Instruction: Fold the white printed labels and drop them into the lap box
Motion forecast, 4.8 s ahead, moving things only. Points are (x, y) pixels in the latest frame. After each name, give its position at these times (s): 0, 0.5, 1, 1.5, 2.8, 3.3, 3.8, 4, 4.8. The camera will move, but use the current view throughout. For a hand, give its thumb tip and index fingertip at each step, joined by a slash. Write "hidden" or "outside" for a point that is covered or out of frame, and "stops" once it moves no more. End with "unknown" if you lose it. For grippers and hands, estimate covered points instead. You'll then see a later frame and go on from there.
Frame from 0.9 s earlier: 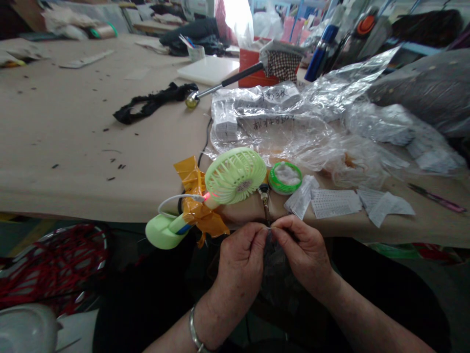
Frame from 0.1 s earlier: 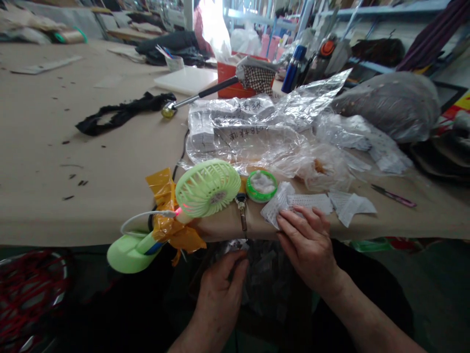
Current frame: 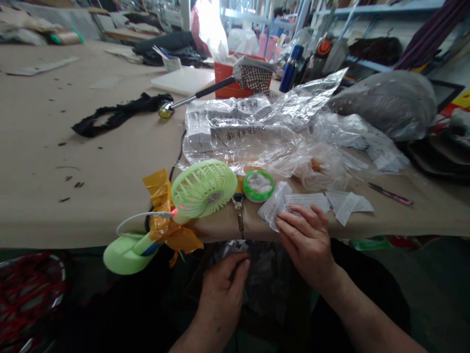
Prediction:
white printed label set: hidden (282, 251) (285, 259) (292, 262) (296, 268) (293, 263) (290, 260) (290, 269) (300, 307)
left hand: (248, 263)/(252, 260) (283, 235)/(289, 238) (289, 243)/(291, 247) (301, 242)/(306, 248) (307, 249)/(305, 253) (304, 250)/(303, 252) (297, 247)/(303, 256) (297, 250)/(302, 256) (312, 289)/(319, 313)
right hand: (281, 228)/(275, 222) (294, 269)/(287, 271) (306, 225)/(300, 224) (305, 271)/(299, 280) (357, 227)/(351, 219) (305, 282)/(293, 280) (299, 283)/(287, 282) (304, 280)/(301, 265) (315, 298)/(284, 274)

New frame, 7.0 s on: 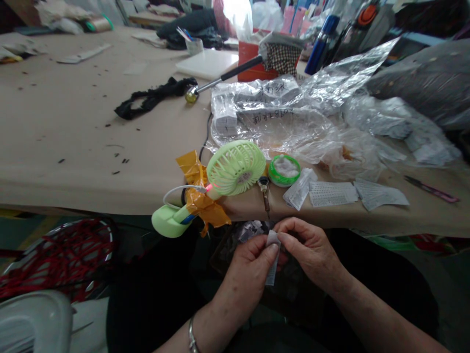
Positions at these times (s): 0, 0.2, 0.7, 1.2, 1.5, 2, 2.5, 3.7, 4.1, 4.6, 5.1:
white printed label set: (272, 255) (269, 248) (269, 231) (268, 231) (268, 230) (270, 239) hidden hidden hidden hidden hidden
white printed label set: hidden hidden hidden hidden hidden hidden hidden (308, 238) (308, 243) (320, 246) (315, 254)
left hand: (282, 245)/(286, 254) (273, 238)/(278, 240) (266, 229)/(275, 233) (264, 226)/(271, 231) (263, 223)/(271, 229) (266, 233)/(273, 241) (258, 245)/(260, 239) (316, 221)/(319, 226) (315, 228)/(320, 233) (333, 234)/(336, 237) (326, 237)/(325, 244)
right hand: (281, 236)/(280, 243) (278, 231)/(275, 236) (276, 225)/(272, 229) (275, 223)/(273, 227) (275, 220)/(273, 225) (284, 233)/(279, 230) (289, 185)/(287, 169) (331, 224)/(326, 209) (340, 216)/(332, 216) (325, 261)/(323, 263) (373, 217)/(371, 202)

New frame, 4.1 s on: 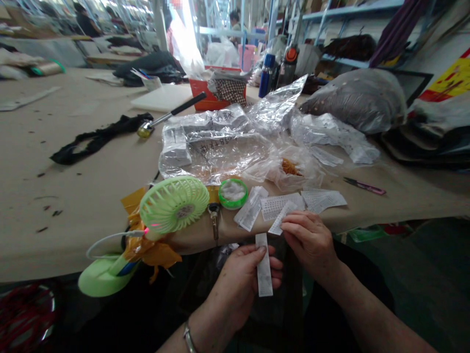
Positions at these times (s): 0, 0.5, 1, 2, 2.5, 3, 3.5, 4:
white printed label set: (264, 265) (269, 268) (270, 276) (262, 274) (268, 293) (265, 292) (260, 285) (259, 273)
left hand: (269, 248)/(275, 251) (278, 253)/(283, 255) (279, 255)/(281, 261) (268, 253)/(275, 258) (277, 270)/(284, 288) (276, 271)/(281, 283) (268, 267)/(274, 281) (266, 264)/(272, 282)
right hand: (287, 232)/(281, 233) (274, 283)/(274, 286) (323, 223)/(319, 210) (271, 284)/(263, 285) (279, 279)/(261, 255) (267, 281)/(261, 271) (267, 267)/(259, 246) (267, 261)/(265, 259)

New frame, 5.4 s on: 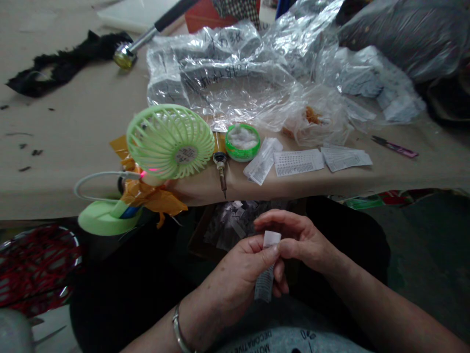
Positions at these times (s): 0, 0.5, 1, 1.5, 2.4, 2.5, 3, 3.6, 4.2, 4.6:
white printed label set: (267, 266) (262, 262) (262, 263) (263, 270) (254, 236) (250, 234) (235, 226) (226, 212) (225, 208) (227, 218)
left hand: (285, 247)/(284, 270) (280, 246)/(281, 260) (281, 247)/(278, 271) (287, 249)/(284, 276) (263, 235)/(265, 259) (259, 233)/(262, 256) (243, 226)/(248, 245) (220, 210)/(227, 214) (218, 205)/(227, 209) (220, 210)/(229, 215)
right hand: (276, 250)/(259, 225) (273, 247)/(263, 229) (270, 252)/(256, 228) (275, 260)/(262, 248) (257, 231)/(262, 238) (254, 230)/(258, 236) (241, 222)/(245, 229) (234, 205)/(234, 210) (232, 200)/(232, 206) (236, 211)/(233, 210)

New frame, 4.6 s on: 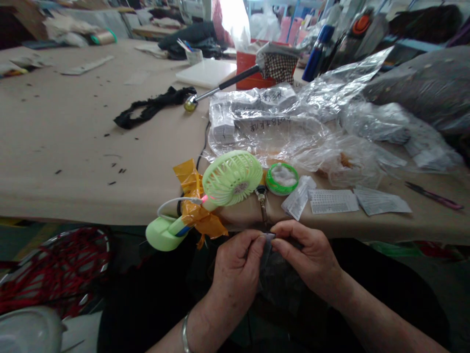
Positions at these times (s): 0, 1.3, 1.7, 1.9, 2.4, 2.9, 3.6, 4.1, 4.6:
white printed label set: hidden (303, 253) (307, 253) (318, 254) (322, 262) (317, 265) (313, 262) (313, 265) (318, 277)
left hand: (261, 240)/(268, 246) (315, 234)/(316, 239) (316, 235)/(320, 240) (326, 238)/(333, 241) (336, 247)/(336, 249) (328, 246)/(331, 253) (326, 247)/(323, 249) (327, 246)/(325, 250) (332, 256)/(335, 269)
right hand: (277, 243)/(274, 241) (331, 223)/(324, 208) (340, 227)/(332, 223) (335, 256)/(327, 257) (334, 271)/(327, 268) (376, 227)/(371, 212) (320, 277)/(312, 278) (321, 281)/(313, 277) (327, 253)/(317, 234)

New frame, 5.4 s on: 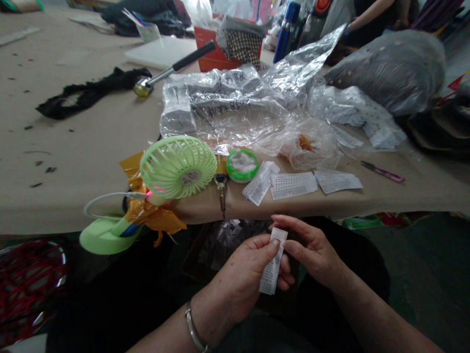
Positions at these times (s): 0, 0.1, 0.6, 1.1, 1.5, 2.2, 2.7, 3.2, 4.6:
white printed label set: (273, 262) (275, 263) (273, 268) (255, 266) (241, 271) (230, 242) (225, 231) (224, 229) hidden
left hand: (283, 240)/(289, 254) (283, 241)/(290, 259) (285, 246)/(291, 270) (265, 247)/(271, 260) (251, 247)/(259, 264) (236, 246)/(244, 255) (221, 229)/(229, 234) (220, 225)/(227, 232) (255, 218)/(267, 224)
right hand: (284, 243)/(273, 221) (287, 249)/(270, 226) (282, 254)/(271, 247) (267, 251)/(257, 234) (249, 244)/(248, 242) (235, 236)/(239, 243) (231, 227)/(233, 235) (230, 223)/(232, 230) (268, 242)/(259, 244)

